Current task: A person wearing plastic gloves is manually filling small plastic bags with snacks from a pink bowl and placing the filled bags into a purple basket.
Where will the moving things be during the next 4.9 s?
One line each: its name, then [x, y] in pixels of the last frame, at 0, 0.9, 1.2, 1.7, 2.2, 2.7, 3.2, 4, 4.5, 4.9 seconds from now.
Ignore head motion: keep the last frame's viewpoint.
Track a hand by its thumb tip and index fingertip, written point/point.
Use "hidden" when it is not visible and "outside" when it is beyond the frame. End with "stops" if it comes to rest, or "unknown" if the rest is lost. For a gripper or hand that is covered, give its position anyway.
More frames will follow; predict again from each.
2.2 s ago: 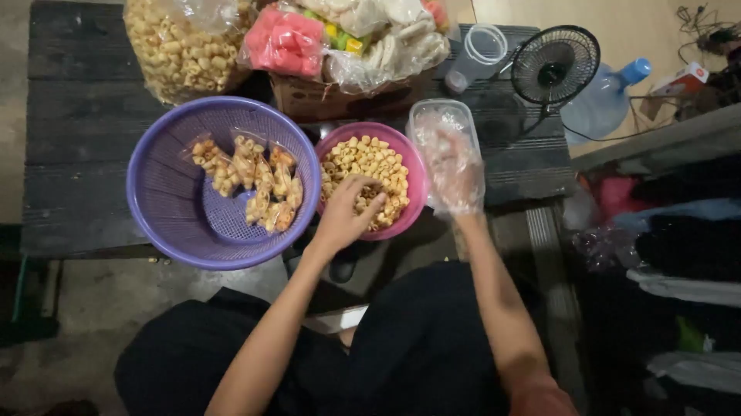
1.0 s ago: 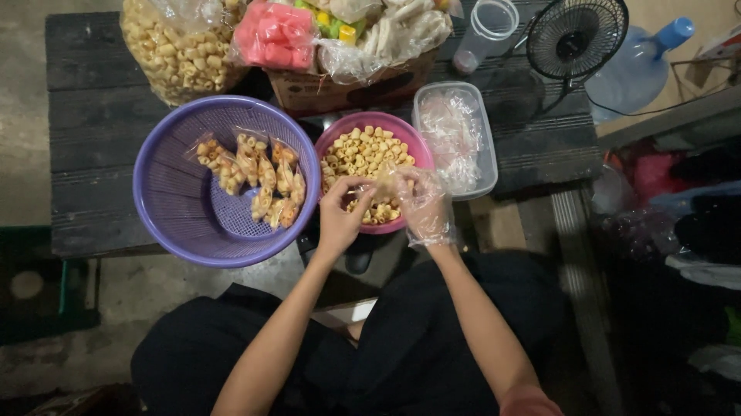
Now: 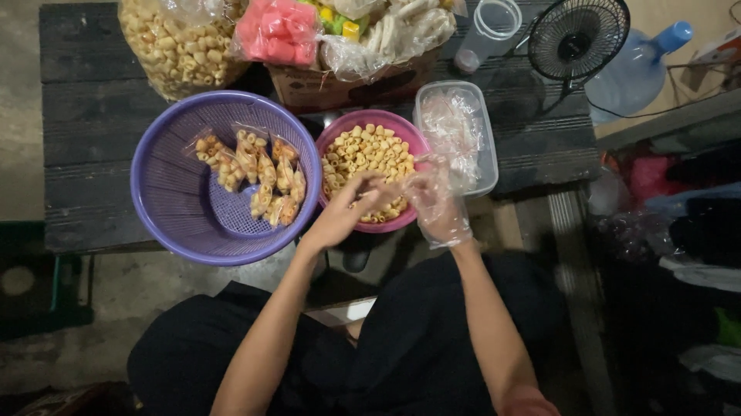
small clear plastic bag: [394, 191] [362, 191] [358, 190] [364, 192] [376, 188] [378, 190] [371, 189] [373, 172] [377, 175] [385, 178]
left hand: [378, 193]/[383, 174] [337, 161]/[366, 151] [342, 163]/[367, 153] [355, 170]/[370, 159] [379, 206]/[379, 169] [375, 209]/[378, 170] [377, 205]/[376, 169] [374, 182]/[363, 166] [382, 185]/[373, 166] [383, 186]/[374, 175]
right hand: [408, 187]/[417, 166] [376, 206]/[377, 189] [357, 193]/[360, 190] [372, 197]/[366, 191] [392, 190]/[394, 177] [383, 193]/[375, 176] [379, 186]/[381, 178] [378, 186]/[389, 191] [393, 185]/[393, 190] [411, 186]/[402, 183]

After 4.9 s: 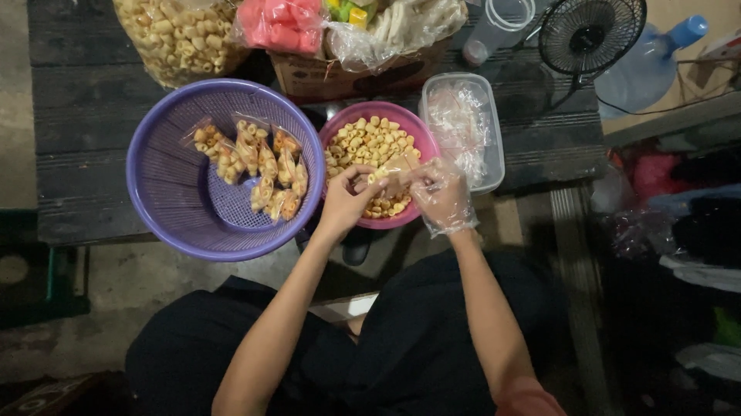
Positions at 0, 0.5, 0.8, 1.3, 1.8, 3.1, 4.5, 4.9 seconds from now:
small clear plastic bag: [390, 173] [380, 208] [365, 188] [365, 185] [369, 180] [375, 179] [387, 169] [386, 168]
left hand: [388, 182]/[379, 169] [397, 185]/[400, 183] [344, 149]/[384, 158] [351, 159]/[370, 156] [390, 192]/[379, 158] [392, 193]/[382, 162] [386, 180]/[376, 158] [387, 183]/[377, 161]
right hand: [417, 181]/[408, 179] [402, 204]/[401, 201] [403, 164]/[404, 144] [377, 184]/[384, 183] [391, 162]/[391, 149] [396, 175]/[386, 147] [394, 178]/[401, 165] [403, 176]/[408, 169]

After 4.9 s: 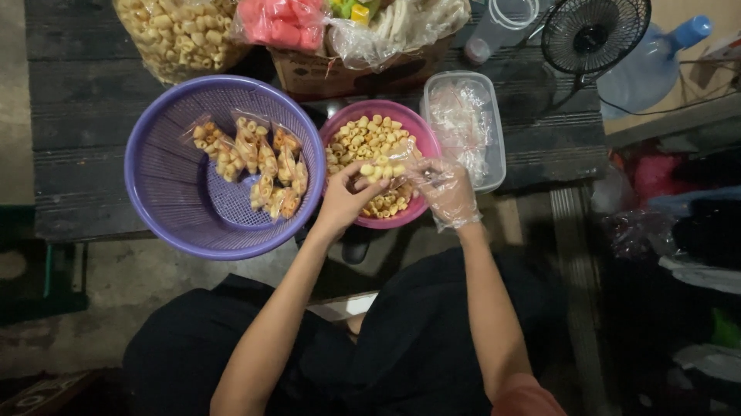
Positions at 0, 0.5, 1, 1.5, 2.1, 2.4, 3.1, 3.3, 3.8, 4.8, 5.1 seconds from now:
small clear plastic bag: [388, 168] [384, 174] [377, 186] [370, 189] [365, 183] [366, 182] [376, 181] [375, 181] [379, 177] [383, 182] [376, 191]
left hand: [389, 183]/[379, 161] [392, 180]/[386, 173] [370, 171]/[385, 159] [360, 155]/[386, 159] [338, 145]/[383, 159] [352, 154]/[380, 157] [391, 189]/[384, 164] [391, 191]/[382, 163] [387, 191]/[381, 161] [383, 175]/[390, 169] [370, 160]/[395, 171]
right hand: [405, 176]/[410, 169] [400, 185]/[404, 177] [433, 147]/[415, 142] [391, 199]/[386, 184] [391, 204]/[389, 190] [381, 187]/[380, 187] [394, 170]/[401, 143] [390, 179]/[393, 149] [386, 181]/[385, 161] [390, 179]/[390, 166] [384, 182]/[389, 176]

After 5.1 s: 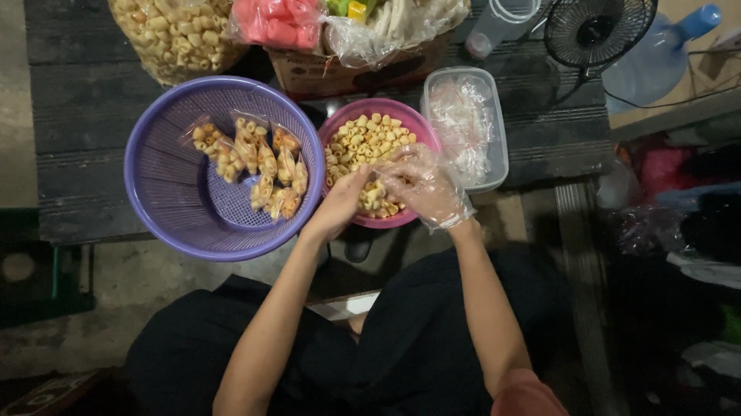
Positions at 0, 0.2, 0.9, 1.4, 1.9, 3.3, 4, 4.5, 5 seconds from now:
small clear plastic bag: [375, 190] [377, 185] [375, 180] [378, 183] [377, 182] [361, 178] [368, 179] [370, 178] [374, 176]
left hand: [368, 159]/[394, 169] [394, 192]/[399, 168] [391, 185]/[392, 162] [395, 194]/[396, 172] [393, 195]/[397, 173] [361, 162]/[360, 150] [381, 179]/[373, 139] [393, 186]/[378, 154] [398, 189]/[383, 157]
right hand: [382, 181]/[388, 175] [388, 176]/[393, 168] [387, 176]/[397, 169] [388, 170]/[395, 169] [386, 175]/[392, 168] [382, 194]/[381, 186] [354, 180]/[359, 164] [390, 159]/[398, 147] [386, 163]/[386, 159]

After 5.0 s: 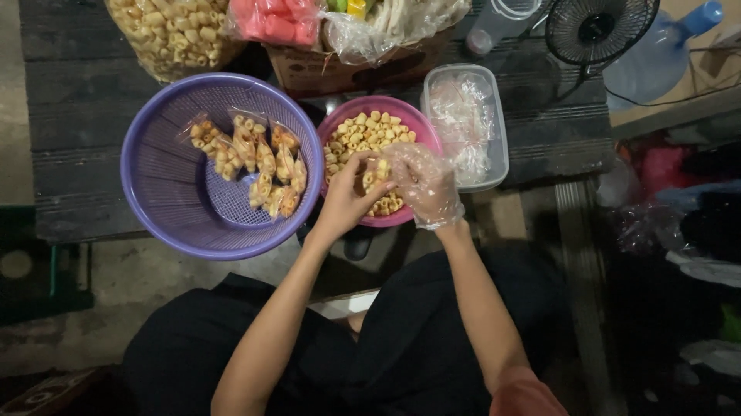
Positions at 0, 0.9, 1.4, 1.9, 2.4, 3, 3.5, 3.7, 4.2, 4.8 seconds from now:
small clear plastic bag: [375, 174] [376, 171] [376, 175] [377, 186] [363, 167] stops
left hand: [399, 188]/[383, 156] [392, 186]/[379, 154] [383, 168]/[388, 150] [371, 164]/[383, 152] [342, 144]/[362, 133] [338, 148]/[362, 138] stops
right hand: [387, 161]/[387, 157] [390, 159]/[390, 155] [386, 162]/[386, 157] [381, 166]/[383, 157] [388, 193]/[387, 177] [378, 188]/[387, 181] [365, 198]/[373, 183] [371, 209]/[383, 204] [367, 193]/[377, 190] [365, 194]/[381, 202]

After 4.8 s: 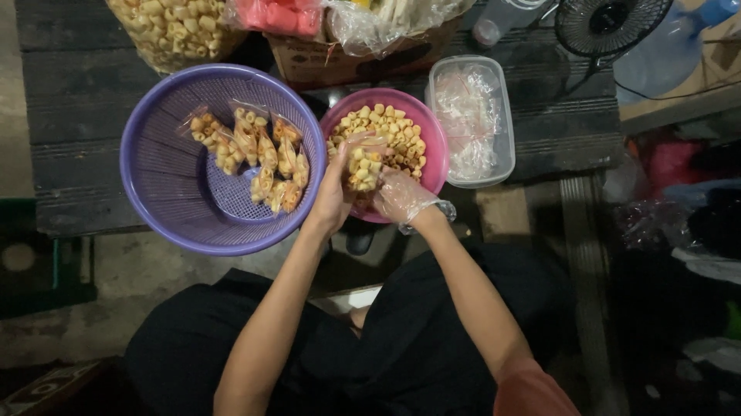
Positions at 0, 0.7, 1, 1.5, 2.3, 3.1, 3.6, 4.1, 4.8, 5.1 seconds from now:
small clear plastic bag: [364, 164] [362, 165] [363, 164] [367, 165] [374, 167] [368, 157] [374, 166] [381, 162] [373, 164] [370, 164]
left hand: [337, 144]/[363, 133] [337, 135]/[368, 133] [340, 139]/[368, 133] [355, 143]/[371, 130] [365, 147]/[383, 140] [369, 157]/[369, 132] [387, 169]/[377, 129] [387, 167]/[383, 145] [379, 160]/[380, 148] [375, 159]/[375, 140]
right hand: [368, 190]/[384, 198] [358, 183]/[373, 183] [369, 202]/[378, 191] [377, 189]/[383, 182] [425, 120]/[411, 120] [385, 155]/[387, 149] [389, 159]/[395, 153] [392, 154]/[397, 150] [399, 162]/[400, 160] [395, 167]/[395, 162]

